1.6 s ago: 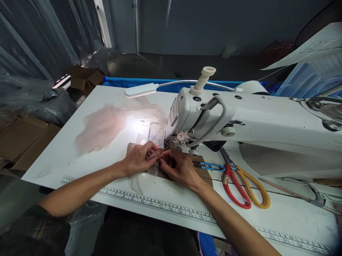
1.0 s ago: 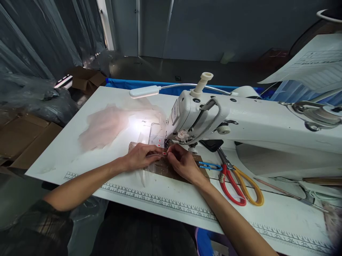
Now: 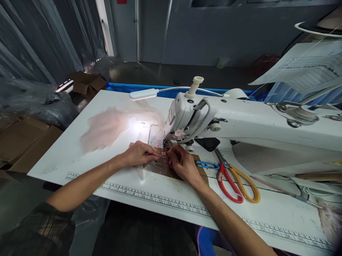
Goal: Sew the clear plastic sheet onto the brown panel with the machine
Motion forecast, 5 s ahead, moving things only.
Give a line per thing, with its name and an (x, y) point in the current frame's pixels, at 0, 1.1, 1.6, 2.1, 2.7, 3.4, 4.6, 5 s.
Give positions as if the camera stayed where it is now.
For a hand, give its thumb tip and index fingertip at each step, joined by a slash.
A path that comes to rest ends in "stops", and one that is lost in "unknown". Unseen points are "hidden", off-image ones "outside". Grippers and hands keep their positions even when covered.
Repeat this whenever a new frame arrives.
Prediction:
sheer pale pink fabric piece: (149, 158) (149, 156) (148, 166) (151, 161) (153, 158) (149, 151) stops
left hand: (158, 158)/(160, 158) (146, 168)/(142, 172) (162, 162)/(166, 157) (156, 150)/(153, 151) (167, 177)/(162, 162) (163, 164)/(158, 163) (159, 131)/(156, 132) (158, 134)/(157, 135)
right hand: (167, 152)/(168, 156) (187, 155)/(187, 158) (172, 165)/(171, 167) (164, 156)/(166, 161) (179, 157)/(178, 160) outside (168, 163)/(158, 156) (169, 162)/(159, 154)

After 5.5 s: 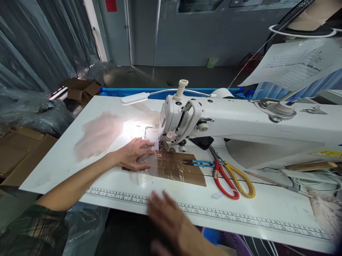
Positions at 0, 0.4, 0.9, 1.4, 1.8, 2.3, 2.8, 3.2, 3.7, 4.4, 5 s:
left hand: (149, 165)/(155, 154) (150, 169)/(153, 164) (152, 167)/(153, 169) (152, 167)/(152, 169) (152, 166)/(150, 167) (153, 168)/(150, 168) (153, 166)/(151, 162) (151, 154)/(154, 149) (153, 157)/(155, 149) (155, 156)/(157, 148) (156, 154)/(158, 146)
right hand: (157, 228)/(149, 214) (164, 159)/(155, 153) (162, 160)/(151, 154) (164, 159)/(154, 152) (165, 159)/(153, 154) (166, 160)/(154, 154) (165, 164)/(154, 164) (165, 164)/(155, 163) (166, 164)/(155, 162) (166, 163)/(158, 162) (166, 161)/(158, 158)

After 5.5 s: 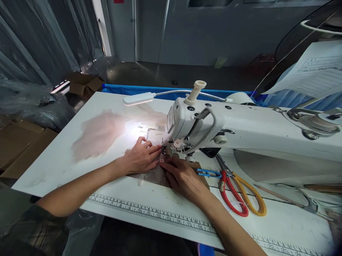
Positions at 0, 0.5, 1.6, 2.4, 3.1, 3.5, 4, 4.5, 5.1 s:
sheer pale pink fabric piece: (153, 159) (152, 157) (152, 149) (151, 149) (152, 153) (152, 151) (151, 149) (151, 146) (150, 140)
left hand: (159, 160)/(161, 151) (159, 162)/(160, 152) (161, 157)/(160, 148) (159, 163)/(159, 165) (160, 172)/(158, 170) (158, 173)/(157, 170) (159, 172)/(160, 166) (159, 168)/(160, 159) (159, 168)/(159, 153)
right hand: (169, 170)/(159, 165) (169, 170)/(158, 166) (170, 166)/(162, 156) (175, 160)/(167, 158) (170, 165)/(161, 157) (170, 167)/(161, 160) (172, 165)/(161, 157) (171, 166)/(161, 158) (175, 161)/(167, 157)

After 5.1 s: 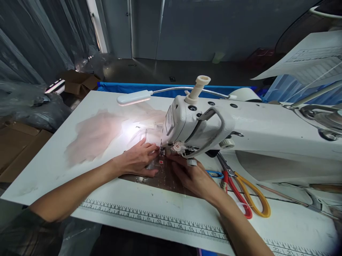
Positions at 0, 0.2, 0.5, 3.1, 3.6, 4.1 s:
sheer pale pink fabric piece: (148, 141) (148, 139) (147, 139) (141, 128) (141, 130) (140, 126)
left hand: (158, 170)/(157, 154) (157, 169)/(157, 154) (157, 168)/(157, 152) (147, 122)/(148, 120) (145, 128)/(150, 122) (147, 141)/(150, 140)
right hand: (174, 163)/(167, 158) (179, 154)/(176, 160) (177, 158)/(179, 150) unknown

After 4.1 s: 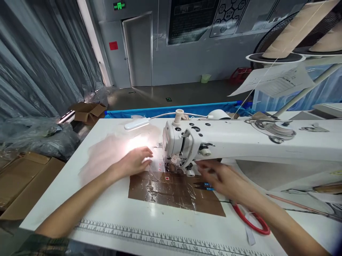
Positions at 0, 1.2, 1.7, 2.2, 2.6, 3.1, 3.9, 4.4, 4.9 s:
sheer pale pink fabric piece: (143, 146) (144, 162) (150, 192) (145, 191) (148, 196) (153, 198) (156, 200) stops
blue thread snips: (206, 186) (168, 177) (199, 196) stops
left hand: (151, 159)/(154, 157) (151, 179)/(150, 180) (158, 197)/(165, 196) (145, 171)/(146, 175) (134, 216)/(142, 220) (149, 241)/(150, 244) (161, 251)/(163, 250) (160, 252)/(163, 250) (156, 232)/(161, 233)

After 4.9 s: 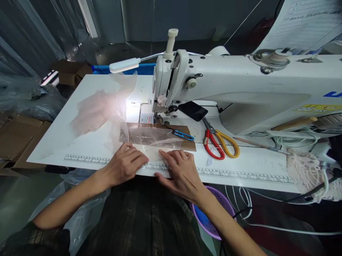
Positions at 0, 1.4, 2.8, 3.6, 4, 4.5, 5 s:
sheer pale pink fabric piece: (144, 138) (140, 115) (140, 114) (139, 118) stops
blue thread snips: (182, 134) (160, 127) (194, 129) stops
left hand: (142, 156)/(146, 158) (147, 132)/(139, 135) (142, 126)/(141, 129) (144, 126)/(144, 126) (143, 125)/(146, 124) (142, 124)/(146, 125) (142, 123)/(145, 124)
right hand: (158, 168)/(157, 156) (163, 128)/(160, 133) (163, 127)/(160, 130) (157, 127)/(161, 134) (148, 134)/(147, 126) (153, 128)/(156, 133) (148, 133)/(152, 128)

